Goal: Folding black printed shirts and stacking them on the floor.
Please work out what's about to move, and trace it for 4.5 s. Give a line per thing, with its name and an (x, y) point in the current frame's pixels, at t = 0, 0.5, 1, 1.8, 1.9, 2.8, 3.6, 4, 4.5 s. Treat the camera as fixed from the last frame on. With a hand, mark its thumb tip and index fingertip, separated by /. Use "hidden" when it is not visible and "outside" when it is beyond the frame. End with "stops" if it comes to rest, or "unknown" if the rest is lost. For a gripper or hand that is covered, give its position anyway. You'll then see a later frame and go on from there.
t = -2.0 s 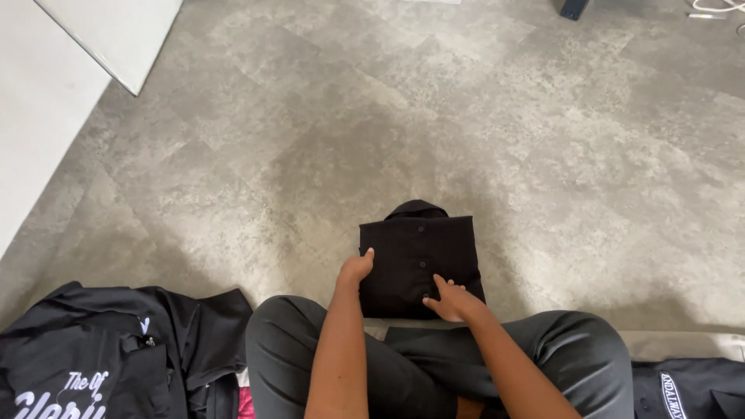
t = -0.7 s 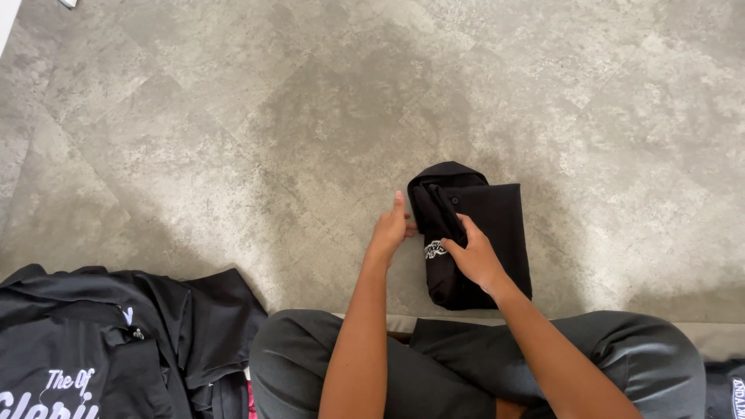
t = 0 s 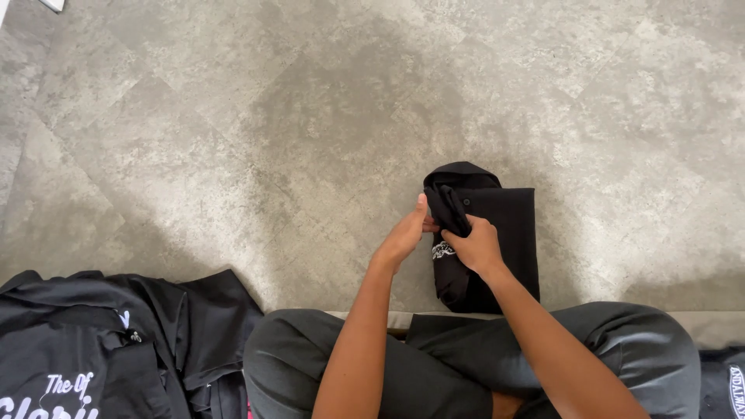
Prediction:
black collared shirt with chest patches: (483, 236) (456, 212) (451, 220) (440, 226) (442, 227) stops
left hand: (422, 193)/(439, 222) (362, 177)/(391, 197) (388, 202)/(375, 209) (410, 211)/(378, 185) (417, 218)/(389, 192) (410, 210)/(383, 187) (385, 199)/(367, 203) (422, 203)/(381, 195) (425, 205)/(422, 190)
right hand: (440, 233)/(448, 233) (485, 203)/(492, 177) (491, 209)/(521, 198) (447, 216)/(449, 186) (427, 234)/(420, 204) (490, 194)/(508, 177) (483, 201)/(514, 190) (451, 204)/(484, 188) (465, 210)/(470, 206)

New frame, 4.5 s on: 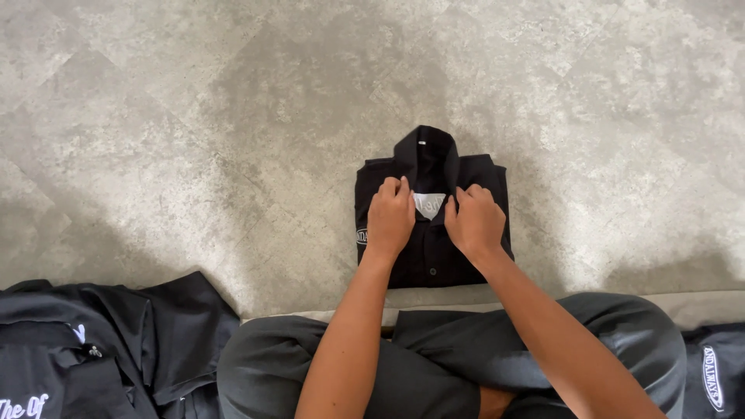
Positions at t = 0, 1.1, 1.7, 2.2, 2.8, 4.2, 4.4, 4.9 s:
black collared shirt with chest patches: (431, 221) (448, 211) (444, 213) (435, 209) (430, 209) (624, 171) outside outside
left hand: (409, 196)/(405, 179) (377, 170)/(377, 167) (397, 187)/(378, 196) (388, 181)/(371, 191) (385, 180)/(374, 200) (551, 125)/(529, 155) outside/(705, 196) outside/(740, 353)
right hand: (451, 200)/(456, 195) (508, 179)/(509, 173) (475, 179)/(490, 177) (473, 171)/(490, 164) (466, 171)/(479, 185) (711, 154)/(717, 173) outside outside

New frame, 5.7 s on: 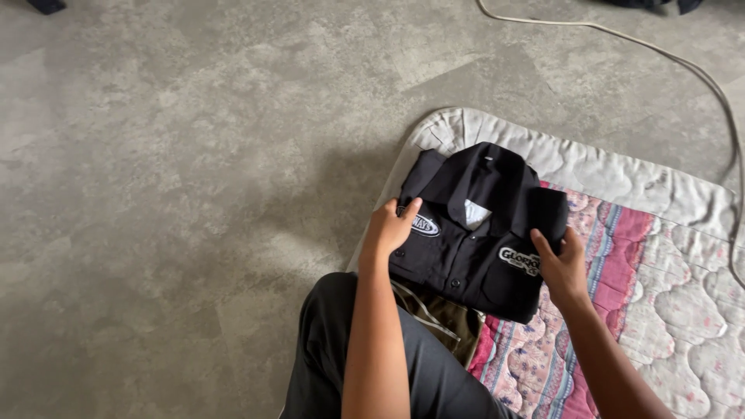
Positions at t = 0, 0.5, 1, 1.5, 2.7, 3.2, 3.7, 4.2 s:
left hand: (424, 200)/(407, 216) (416, 204)/(397, 214) (412, 204)/(396, 217) (414, 201)/(396, 207) (423, 211)/(398, 231) (431, 215)/(405, 236) (422, 222)/(395, 233) (423, 229)/(388, 241)
right hand: (533, 227)/(542, 234) (538, 229)/(548, 237) (533, 225)/(547, 239) (536, 220)/(548, 232) (512, 239)/(531, 247) (514, 249)/(534, 259) (516, 262)/(544, 265) (518, 285)/(540, 289)

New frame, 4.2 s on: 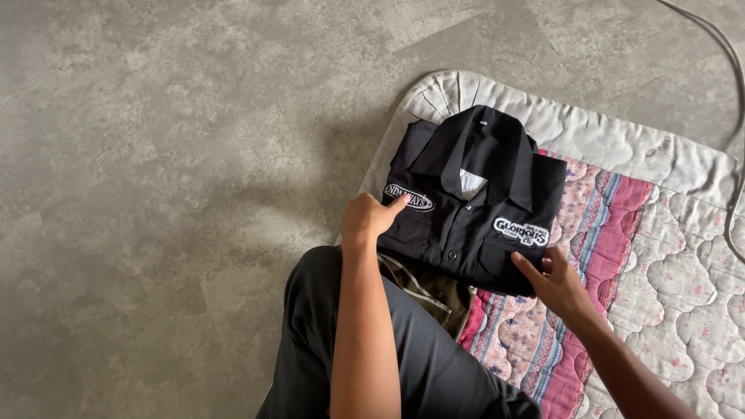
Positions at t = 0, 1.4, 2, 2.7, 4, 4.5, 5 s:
left hand: (414, 202)/(377, 215) (469, 191)/(438, 152) (401, 149)/(371, 130) (477, 195)/(461, 148) (279, 275)/(256, 250) outside outside
right hand: (511, 258)/(533, 263) (490, 196)/(524, 166) (537, 177)/(567, 158) (480, 237)/(518, 196) (431, 230)/(426, 214) outside outside

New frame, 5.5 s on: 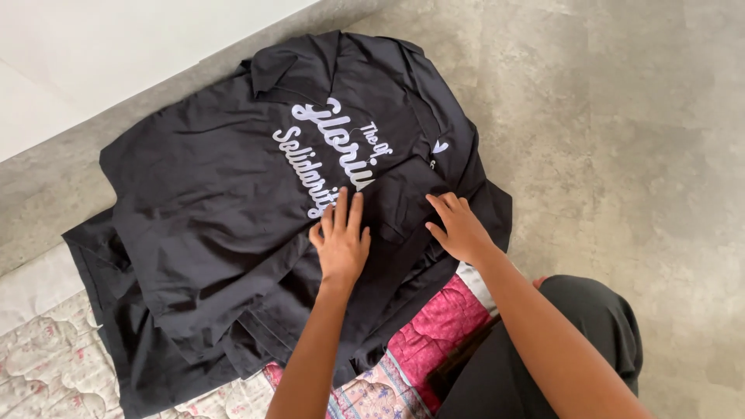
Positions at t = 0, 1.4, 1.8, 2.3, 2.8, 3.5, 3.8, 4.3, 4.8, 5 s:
black shirt with white script lettering: (279, 192) (300, 209) (300, 211) (297, 210) (311, 191) (312, 198) (338, 188) (503, 190) (717, 313) outside
left hand: (364, 232)/(357, 196) (291, 318)/(290, 278) (275, 305)/(261, 291) (275, 296)/(262, 293) (277, 314)/(276, 277) (272, 301)/(290, 264) (299, 288)/(316, 253) (459, 232)/(478, 204) (631, 270)/(635, 275) (646, 302)/(657, 304)
right hand: (430, 223)/(428, 201) (444, 205)/(444, 199) (434, 194)/(450, 179) (407, 159)/(420, 121) (459, 116)/(469, 76) (430, 165)/(422, 147) (463, 147)/(455, 129) (657, 215)/(660, 196) outside outside

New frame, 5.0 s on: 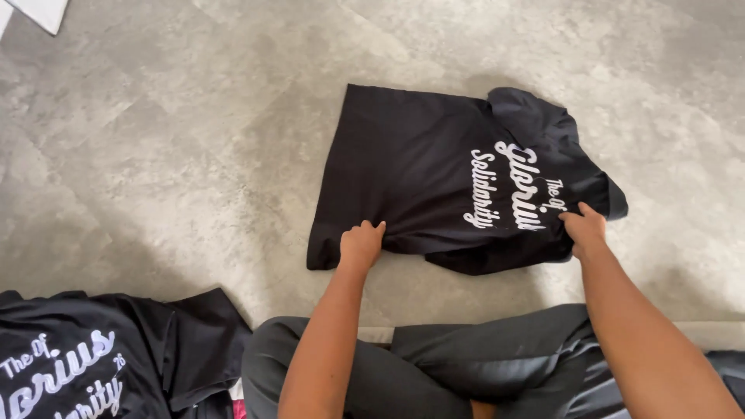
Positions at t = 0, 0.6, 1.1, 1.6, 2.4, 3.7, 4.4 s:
black shirt with white script lettering: (456, 184) (426, 209) (424, 207) (422, 198) (420, 184) (423, 190) (422, 199)
left hand: (370, 240)/(384, 227) (374, 274)/(350, 261) (324, 151)/(312, 142) (311, 123)/(304, 118) (302, 104)/(302, 105) (322, 121)/(310, 117) (341, 202)/(335, 182)
right hand: (561, 213)/(582, 203) (542, 206)/(557, 214) (511, 144)/(504, 119) (500, 132)/(491, 118) (516, 70)/(524, 65) (462, 95)/(465, 81) (487, 168)/(491, 152)

